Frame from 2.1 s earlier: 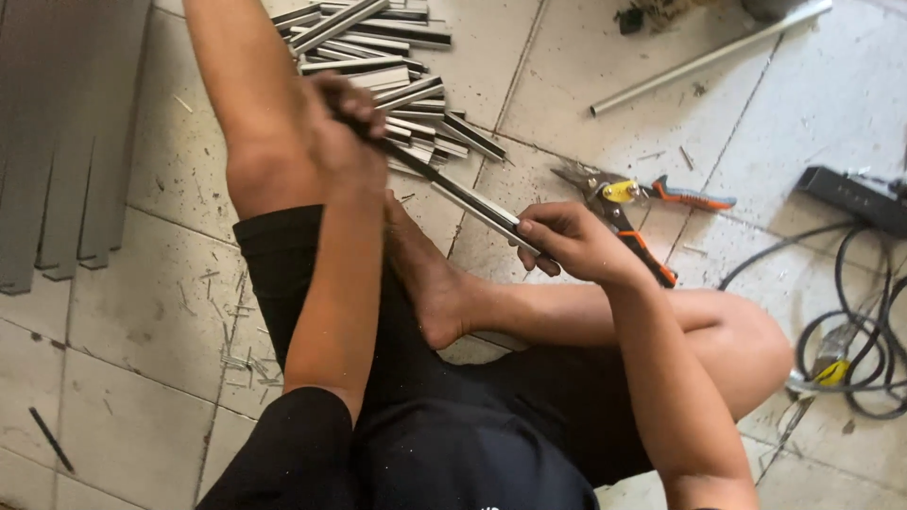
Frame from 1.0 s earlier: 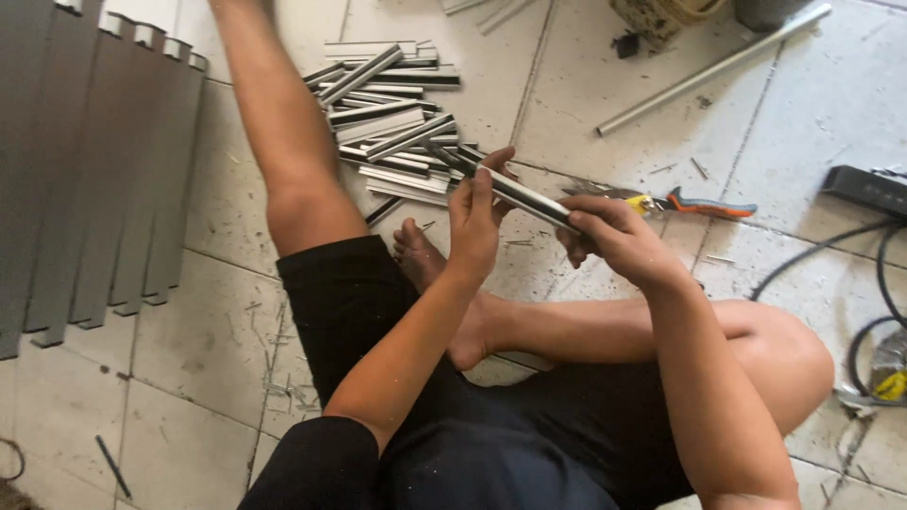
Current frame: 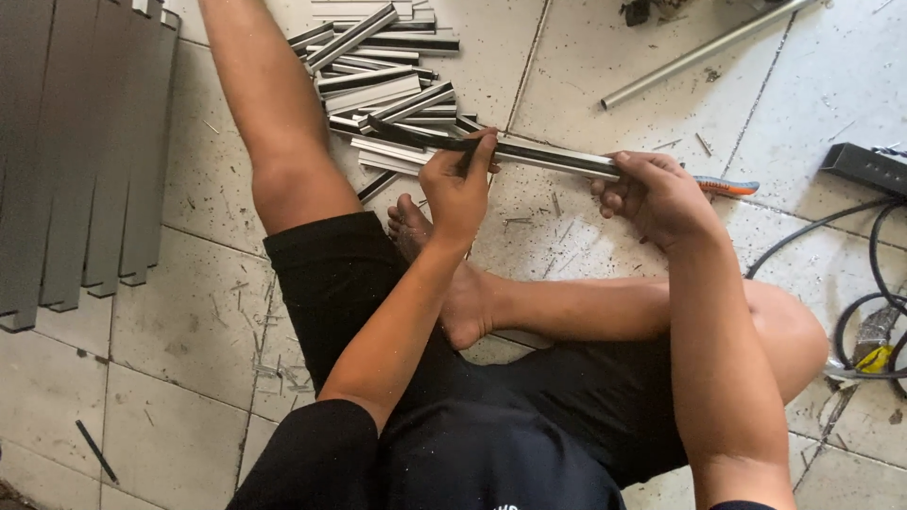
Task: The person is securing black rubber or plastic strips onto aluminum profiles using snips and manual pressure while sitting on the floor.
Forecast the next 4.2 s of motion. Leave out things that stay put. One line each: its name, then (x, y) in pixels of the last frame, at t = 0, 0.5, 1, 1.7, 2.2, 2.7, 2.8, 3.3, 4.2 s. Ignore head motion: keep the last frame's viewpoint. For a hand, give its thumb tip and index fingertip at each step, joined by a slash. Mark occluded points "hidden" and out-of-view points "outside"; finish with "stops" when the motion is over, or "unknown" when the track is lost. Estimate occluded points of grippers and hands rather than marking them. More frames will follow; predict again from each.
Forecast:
short aluminum profile with black strip: (557, 159) (557, 161) (561, 164) (552, 166) (532, 203) stops
flexible black rubber strip: (425, 139) (422, 136) (429, 137) (408, 127) (445, 109) (432, 99) (434, 100) (433, 95) (438, 102)
short aluminum profile: outside outside outside outside outside (513, 8) (516, 11) (417, 145) (429, 121)
left hand: (489, 140)/(491, 131) (485, 140)/(490, 134) (499, 146)/(497, 139) (356, 105)/(375, 90) (442, 114)/(465, 97) (430, 102)/(447, 83) (434, 104)/(450, 85) (431, 96)/(449, 76) (454, 120)/(457, 90)
right hand: (628, 157)/(601, 161) (628, 158)/(600, 163) (633, 161)/(605, 165) (609, 169)/(589, 173) (567, 116)/(573, 111) (537, 11)/outside (539, 18)/outside (451, 126)/(437, 112) (442, 112)/(437, 89)

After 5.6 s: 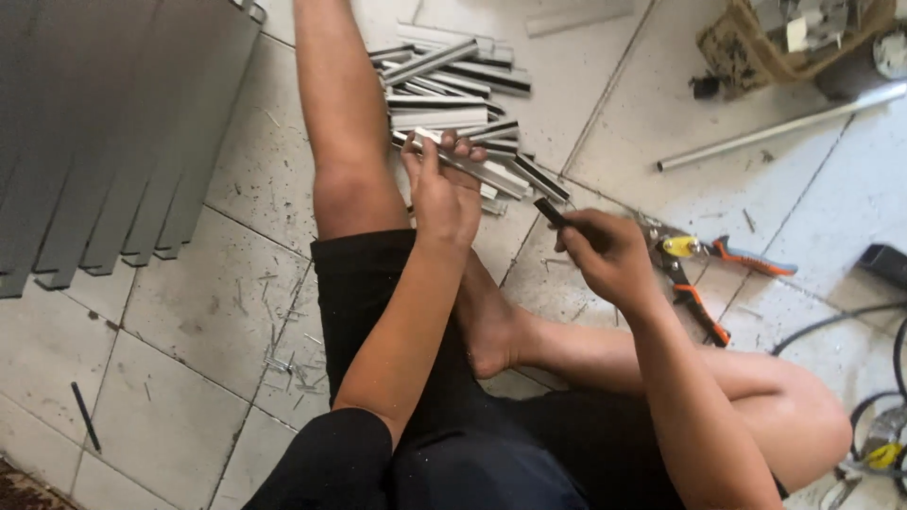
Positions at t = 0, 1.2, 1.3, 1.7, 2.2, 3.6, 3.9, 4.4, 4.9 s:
flexible black rubber strip: (553, 214) (556, 205) (553, 208) (545, 205) (545, 214) (529, 202) (523, 199) (518, 197) (512, 197)
short aluminum profile: (475, 164) (484, 166) (481, 169) (481, 164) (485, 173) (498, 175) (500, 175) stops
left hand: (418, 138)/(414, 132) (438, 153)/(433, 141) (436, 153)/(431, 141) (437, 152)/(431, 138) (444, 157)/(437, 144) (445, 163)/(481, 161) (453, 165)/(486, 161) (465, 173)/(499, 167) (460, 175)/(493, 170)
right hand: (562, 229)/(554, 223) (566, 214)/(558, 222) (564, 213)/(553, 222) (551, 211)/(543, 214) (551, 218)/(544, 219) (564, 228)/(559, 226) stops

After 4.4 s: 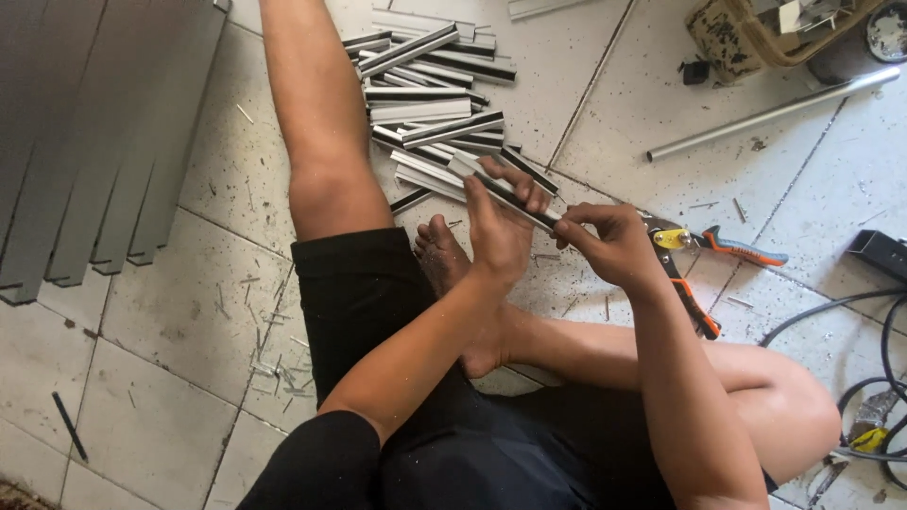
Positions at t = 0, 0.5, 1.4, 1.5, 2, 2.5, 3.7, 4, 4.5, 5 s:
flexible black rubber strip: (516, 200) (509, 200) (538, 185) (538, 184) (550, 191) (551, 193) (537, 190) (539, 192) (538, 191) (546, 188)
short aluminum profile: (503, 191) (498, 192) (537, 180) (537, 179) (544, 185) (546, 187) (533, 183) (535, 185) (534, 183) (541, 182)
left hand: (460, 177)/(495, 170) (454, 179)/(489, 173) (509, 170)/(471, 130) (510, 171)/(482, 136) (492, 164)/(469, 137) (492, 163)/(470, 148) (474, 156)/(451, 137) (475, 157)/(455, 141) (476, 161)/(453, 140) (482, 161)/(450, 134)
right hand: (558, 226)/(556, 235) (559, 231)/(555, 233) (590, 223)/(585, 216) (591, 223)/(586, 211) (572, 222)/(590, 193) (573, 222)/(588, 198) (572, 227)/(581, 199) (567, 226)/(580, 199) (568, 218)/(580, 197) (581, 217)/(592, 192)

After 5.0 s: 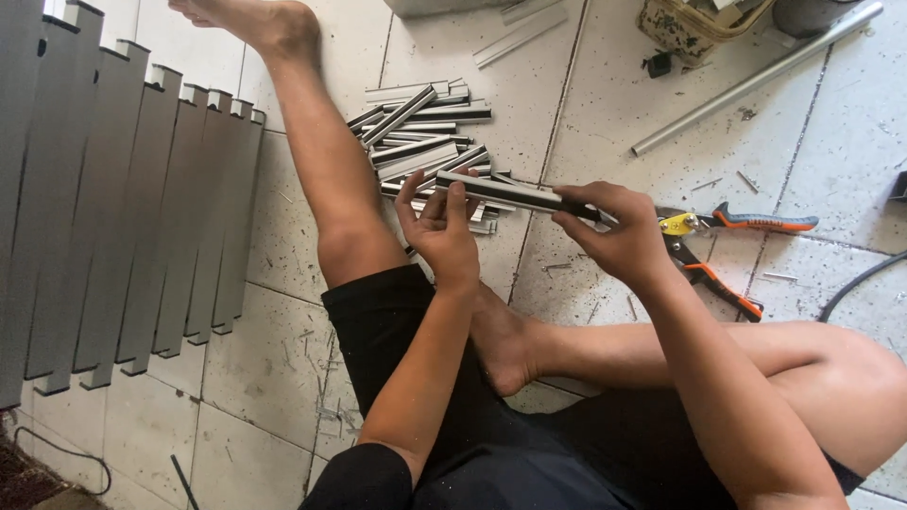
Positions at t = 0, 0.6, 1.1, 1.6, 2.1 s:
flexible black rubber strip: (516, 198) (551, 251) (536, 230) (534, 225) (533, 218)
short aluminum profile: (510, 194) (536, 260) (520, 257) (522, 238) (521, 230)
orange-handled tin snips: (679, 227) (679, 227) (679, 227) (715, 198) (586, 244)
left hand: (455, 188)/(424, 173) (531, 272)/(539, 258) (536, 235)/(545, 241) (531, 230)/(540, 241) (531, 223)/(538, 237)
right hand: (555, 216)/(556, 192) (571, 257)/(556, 239) (680, 293)/(731, 178) (791, 251)/(799, 206) (680, 305)/(681, 261)

